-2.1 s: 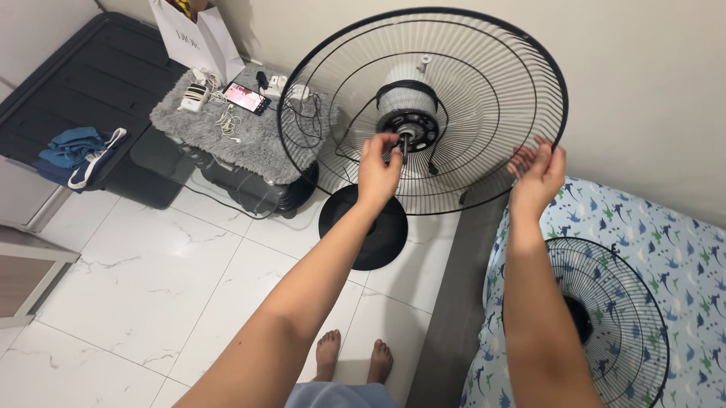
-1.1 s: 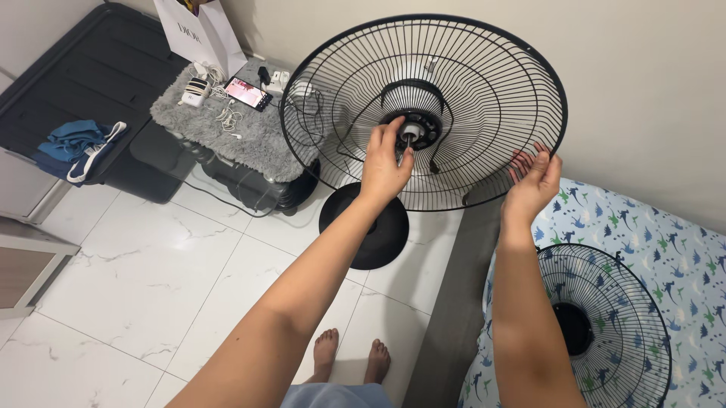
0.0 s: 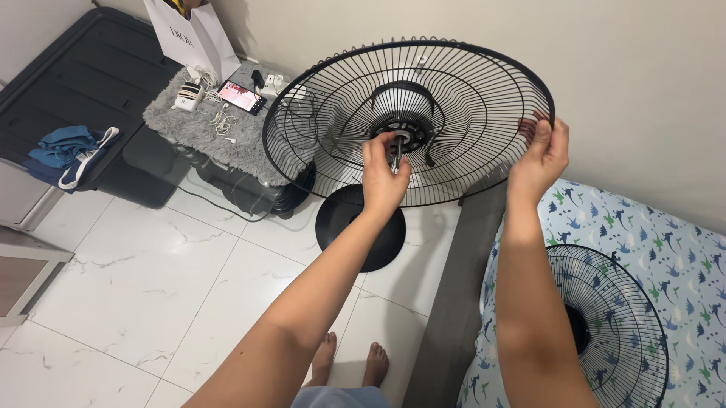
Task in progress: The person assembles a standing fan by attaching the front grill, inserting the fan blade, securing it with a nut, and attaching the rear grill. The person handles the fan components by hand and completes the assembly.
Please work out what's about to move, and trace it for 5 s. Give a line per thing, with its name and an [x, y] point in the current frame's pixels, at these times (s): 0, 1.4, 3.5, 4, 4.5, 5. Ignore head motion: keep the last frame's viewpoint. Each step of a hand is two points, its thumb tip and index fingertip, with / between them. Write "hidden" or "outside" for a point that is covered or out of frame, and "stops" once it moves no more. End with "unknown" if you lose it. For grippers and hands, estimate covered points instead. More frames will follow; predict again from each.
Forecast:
black wire rear fan grill: [405, 126] [410, 128] hidden hidden [448, 127] [439, 111]
white plastic lock nut: hidden hidden outside outside outside [636, 270]
right hand: [546, 121]/[538, 119] [544, 116]/[539, 111] outside outside outside [581, 275]/[661, 252]

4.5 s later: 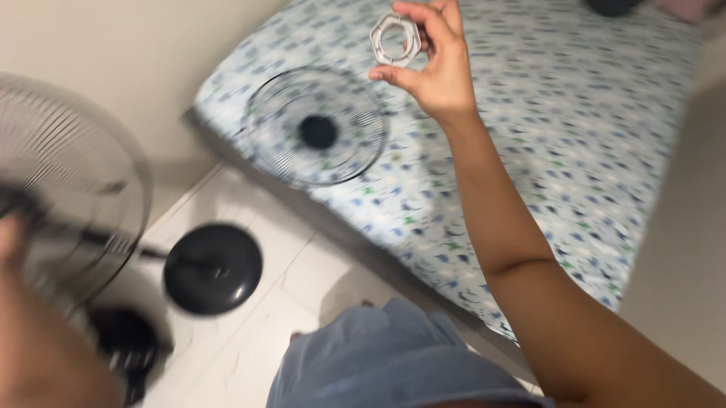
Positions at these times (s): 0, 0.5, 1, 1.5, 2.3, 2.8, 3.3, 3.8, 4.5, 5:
black wire rear fan grill: [23, 195] [6, 197] outside outside outside outside outside outside stops
white plastic lock nut: [395, 40] [98, 123] [8, 218] [25, 217] [21, 222] [2, 207] outside outside outside outside
left hand: [48, 176]/outside [42, 216]/outside outside outside outside outside outside outside outside outside
right hand: [368, 79]/[394, 14] [104, 166]/[77, 98] [14, 236]/[13, 193] [23, 241]/[27, 203] [9, 240]/[22, 201] [5, 228]/[7, 190] outside outside/[6, 192] outside outside

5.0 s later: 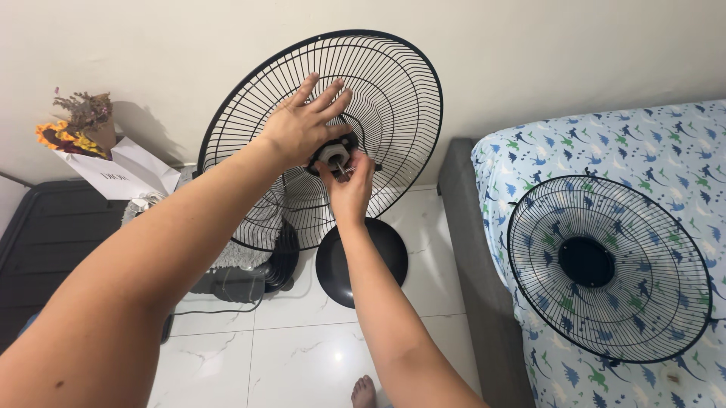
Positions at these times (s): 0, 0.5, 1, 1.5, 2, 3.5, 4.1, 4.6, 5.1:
black wire rear fan grill: [324, 143] [323, 144] [321, 147] [319, 149] [323, 149] [322, 157] [322, 159] [323, 156] [322, 152]
left hand: [310, 166]/[349, 131] [310, 163]/[349, 130] [308, 160]/[349, 132] [308, 160]/[348, 133] [314, 149]/[350, 131] [311, 165]/[352, 136] [311, 166]/[351, 141] [317, 166]/[352, 137] [321, 155]/[352, 135]
right hand: [317, 164]/[350, 154] [313, 166]/[343, 163] [314, 174]/[354, 155] [324, 188]/[347, 164] [348, 202]/[347, 187] [325, 168]/[347, 167] [316, 174]/[348, 156] [318, 165]/[343, 171] [338, 144]/[333, 174]

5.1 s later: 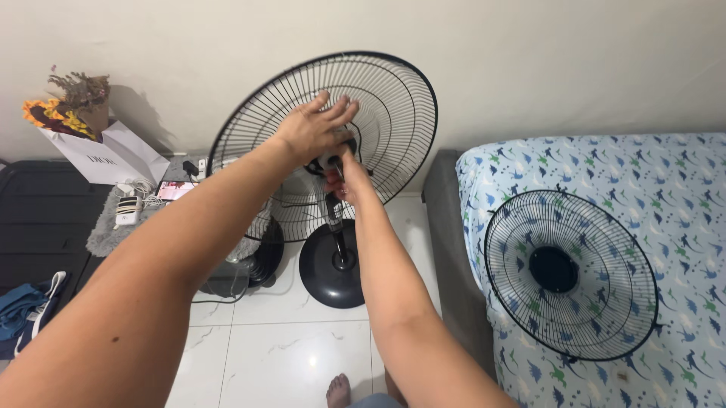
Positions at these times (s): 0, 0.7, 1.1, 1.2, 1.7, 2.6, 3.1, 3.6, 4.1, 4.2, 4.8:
black wire rear fan grill: [324, 147] [324, 147] [323, 148] [325, 148] [325, 153] [333, 150] [310, 173] stops
white plastic lock nut: [330, 160] [328, 156] [330, 155] [331, 154] hidden hidden hidden hidden hidden hidden [315, 179]
clear plastic fan blade: hidden hidden hidden hidden hidden outside outside outside outside outside [521, 368]
left hand: [322, 151]/[352, 136] [312, 156]/[352, 136] [308, 159]/[353, 135] [305, 161]/[353, 136] [317, 158]/[356, 141] [329, 195]/[351, 172] [443, 332]/[474, 306] outside outside outside/[555, 394] [361, 345]/[285, 307]
right hand: [337, 144]/[329, 172] [311, 170]/[339, 159] [313, 162]/[339, 165] [314, 161]/[338, 168] [312, 161]/[342, 169] [382, 230]/[387, 223] outside outside outside outside [591, 355]/[493, 309]

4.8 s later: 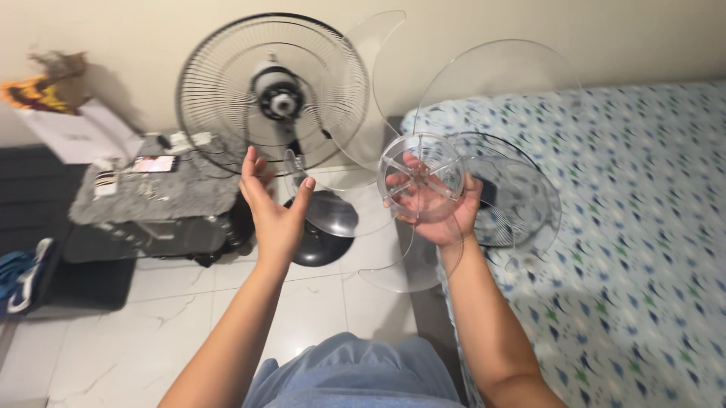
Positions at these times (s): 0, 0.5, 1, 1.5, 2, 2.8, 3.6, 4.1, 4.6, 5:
clear plastic fan blade: [421, 177] [321, 170] [305, 152] [338, 171] [330, 159] [292, 125] stops
left hand: [312, 184]/[253, 151] [318, 183]/[272, 144] [310, 174]/[254, 145] [340, 187]/[324, 161] [321, 200]/[296, 169] [208, 49]/[182, 9] [221, 32]/[227, 18] [221, 31]/[226, 15] [218, 40]/[223, 23] [219, 41]/[222, 22]
right hand: [473, 175]/[412, 160] [361, 150]/[311, 158] [387, 179]/[383, 175] [355, 160]/[350, 165] [331, 156]/[347, 160] [262, 125]/[316, 118] [264, 112]/[314, 105] [261, 122]/[316, 110] [254, 118]/[302, 102] [261, 117]/[308, 108]

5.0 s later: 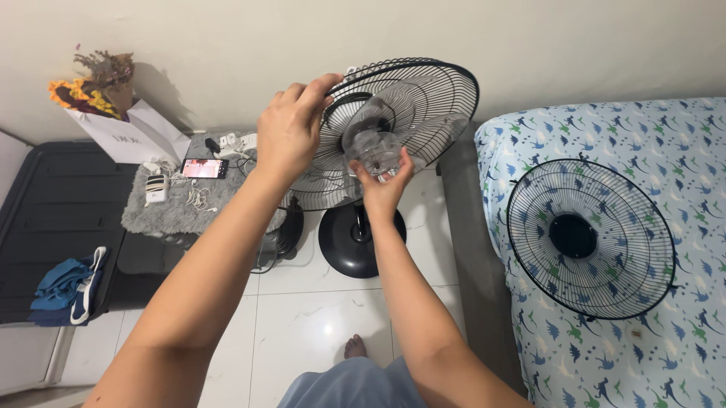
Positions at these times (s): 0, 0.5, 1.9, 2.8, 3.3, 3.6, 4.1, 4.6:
black wire rear fan grill: [370, 134] [371, 134] [338, 133] stops
clear plastic fan blade: [377, 155] [376, 160] [343, 153] stops
small translucent blade cap: [636, 333] [636, 333] [636, 333] [604, 200] [586, 158] [530, 164] [431, 169] [363, 165]
left hand: [330, 100]/[337, 76] [330, 98]/[338, 75] [453, 208]/[475, 191] [471, 256]/[475, 246] [446, 274]/[446, 253] [408, 246]/[409, 226] [335, 205]/[339, 185] [314, 162]/[313, 143]
right hand: [352, 163]/[404, 147] [347, 176]/[399, 148] [623, 360]/[645, 353] [641, 187]/[604, 184] [634, 135]/[554, 135] [583, 151]/[498, 142] [423, 184]/[446, 151] [353, 170]/[364, 156]

